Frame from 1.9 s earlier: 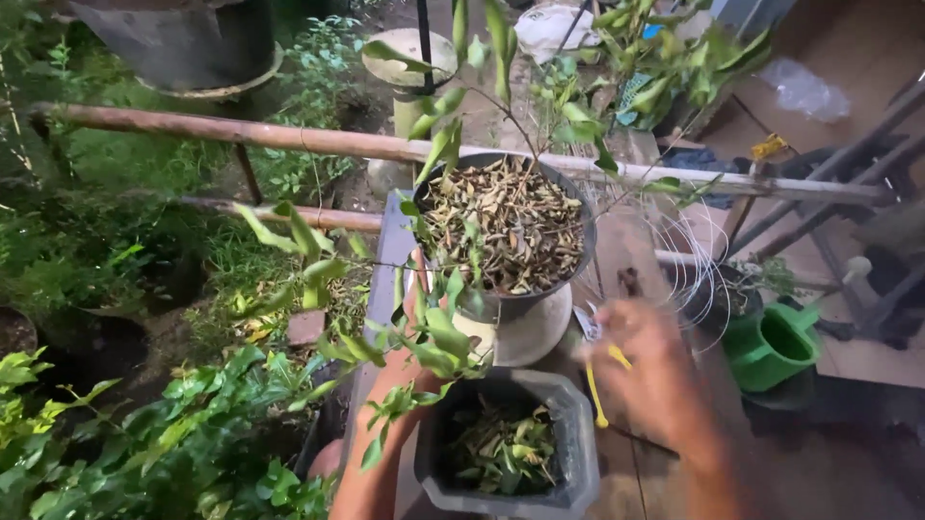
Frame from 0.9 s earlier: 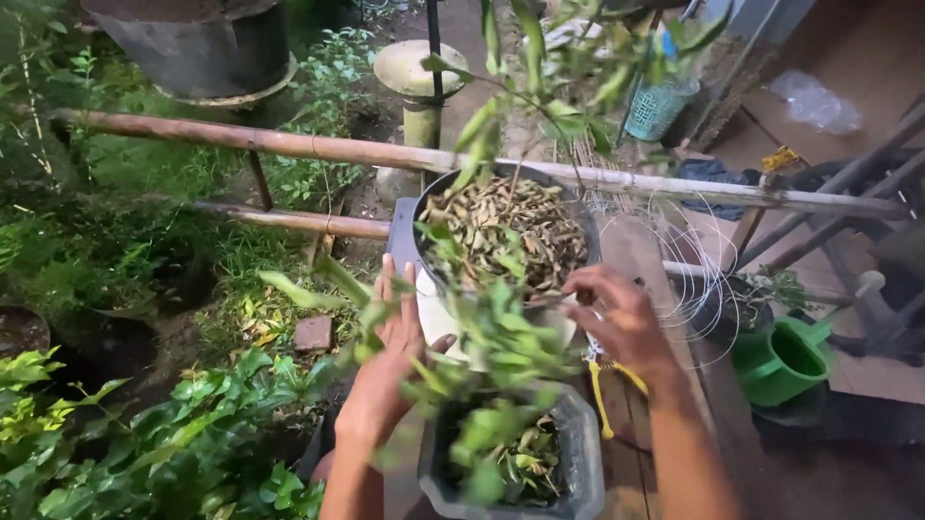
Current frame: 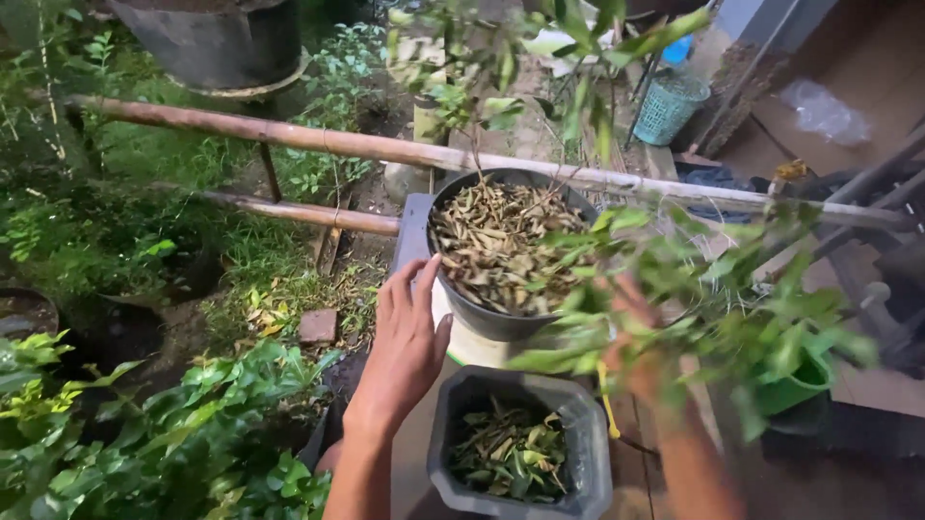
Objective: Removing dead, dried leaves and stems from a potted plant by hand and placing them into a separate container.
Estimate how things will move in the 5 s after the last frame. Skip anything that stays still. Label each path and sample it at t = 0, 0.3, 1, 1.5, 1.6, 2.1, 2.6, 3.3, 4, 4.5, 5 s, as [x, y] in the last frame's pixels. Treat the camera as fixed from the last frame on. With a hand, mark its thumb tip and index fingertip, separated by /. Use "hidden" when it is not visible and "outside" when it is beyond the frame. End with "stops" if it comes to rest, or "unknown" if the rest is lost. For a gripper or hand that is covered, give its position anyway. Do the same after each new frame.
left hand: [447, 325]/[439, 260] [459, 330]/[446, 257] [475, 342]/[461, 275] [480, 337]/[447, 257] [481, 337]/[450, 258] [483, 340]/[455, 261] [479, 339]/[452, 260] [476, 338]/[454, 261] [479, 343]/[454, 262] [480, 338]/[451, 258] [470, 334]/[441, 260]
right hand: [585, 322]/[582, 299] [620, 287]/[605, 275] [510, 291]/[495, 258] [517, 296]/[498, 277] [516, 286]/[504, 270] [509, 269]/[494, 262] [528, 270]/[499, 280] [507, 218]/[487, 217] [537, 295]/[521, 283] [498, 291]/[486, 269] [492, 271]/[482, 254]

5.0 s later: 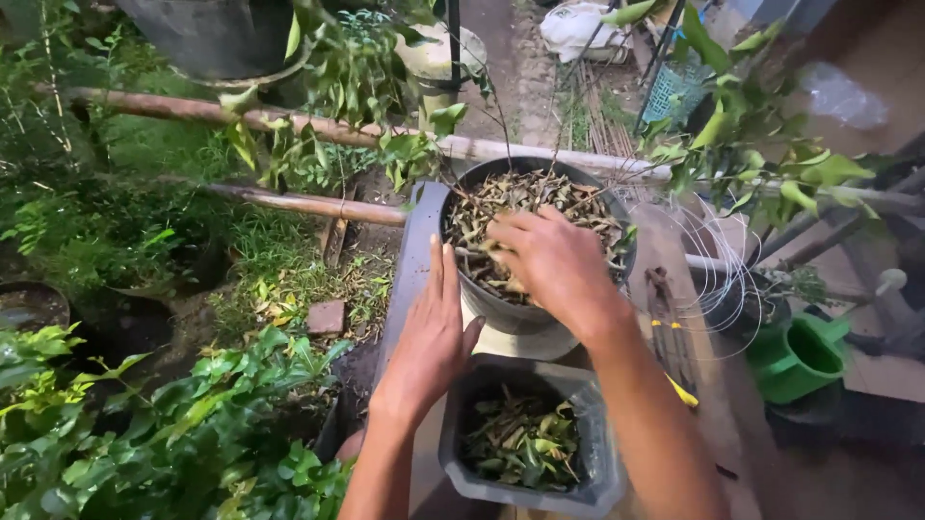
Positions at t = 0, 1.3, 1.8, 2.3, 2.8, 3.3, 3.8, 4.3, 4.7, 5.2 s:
left hand: [481, 323]/[451, 247] [501, 341]/[473, 263] [523, 362]/[494, 277] [509, 349]/[501, 264] [507, 347]/[504, 264] [504, 345]/[505, 264] [507, 349]/[505, 265] [505, 348]/[497, 264] [505, 344]/[490, 262] [498, 325]/[449, 250]
right hand: [503, 258]/[493, 242] [531, 300]/[513, 243] [537, 274]/[531, 243] [582, 203]/[556, 185] [563, 209]/[533, 182] [554, 205]/[552, 175] [550, 276]/[553, 241] [566, 270]/[556, 236] [548, 289]/[532, 256] [533, 283]/[523, 259]

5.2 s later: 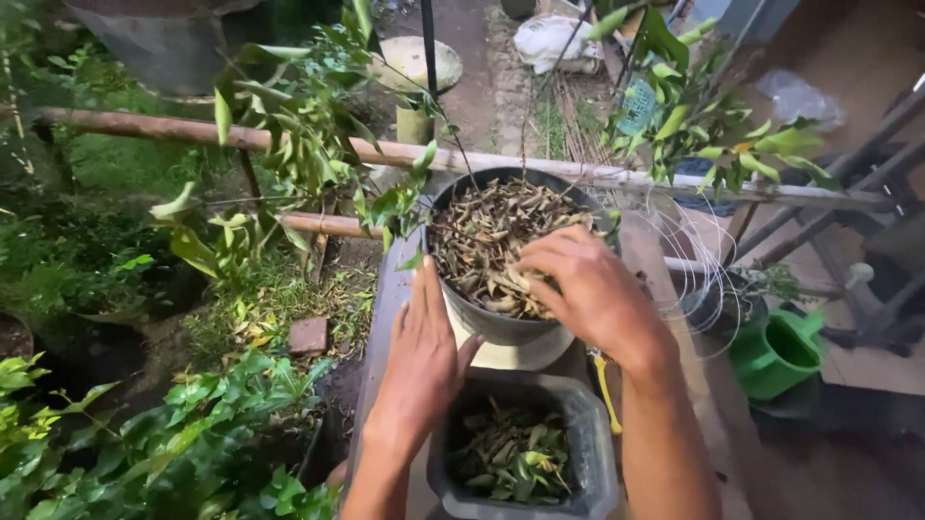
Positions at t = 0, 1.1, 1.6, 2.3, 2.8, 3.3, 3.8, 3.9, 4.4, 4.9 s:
left hand: [482, 334]/[430, 261] [479, 340]/[449, 263] [481, 341]/[452, 263] [479, 344]/[451, 266] [481, 345]/[457, 266] [481, 346]/[456, 269] stops
right hand: [516, 291]/[505, 267] [523, 287]/[513, 262] [564, 306]/[563, 285] [535, 285]/[533, 255] [552, 255]/[554, 232] [546, 365]/[551, 363] [544, 292]/[548, 261] [538, 287]/[536, 261] [551, 254]/[545, 246] [543, 364]/[528, 349]

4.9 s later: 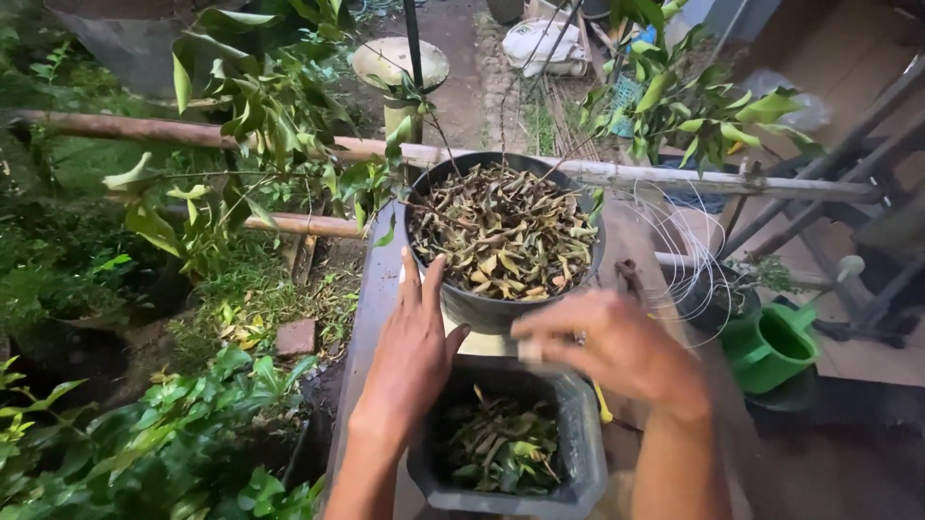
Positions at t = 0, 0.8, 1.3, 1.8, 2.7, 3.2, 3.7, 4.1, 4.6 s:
left hand: [464, 330]/[439, 259] [477, 326]/[449, 258] [484, 323]/[470, 256] [485, 305]/[463, 258] [474, 300]/[436, 267] [455, 290]/[421, 256] [475, 306]/[441, 260] [456, 287]/[422, 243] [450, 291]/[405, 237]
right hand: [528, 346]/[512, 331] [543, 353]/[537, 334] [542, 267]/[548, 248] [550, 256]/[548, 245] [548, 322]/[537, 313] [542, 326]/[531, 302] [523, 319]/[522, 281] [528, 333]/[518, 286] [625, 352]/[626, 279]

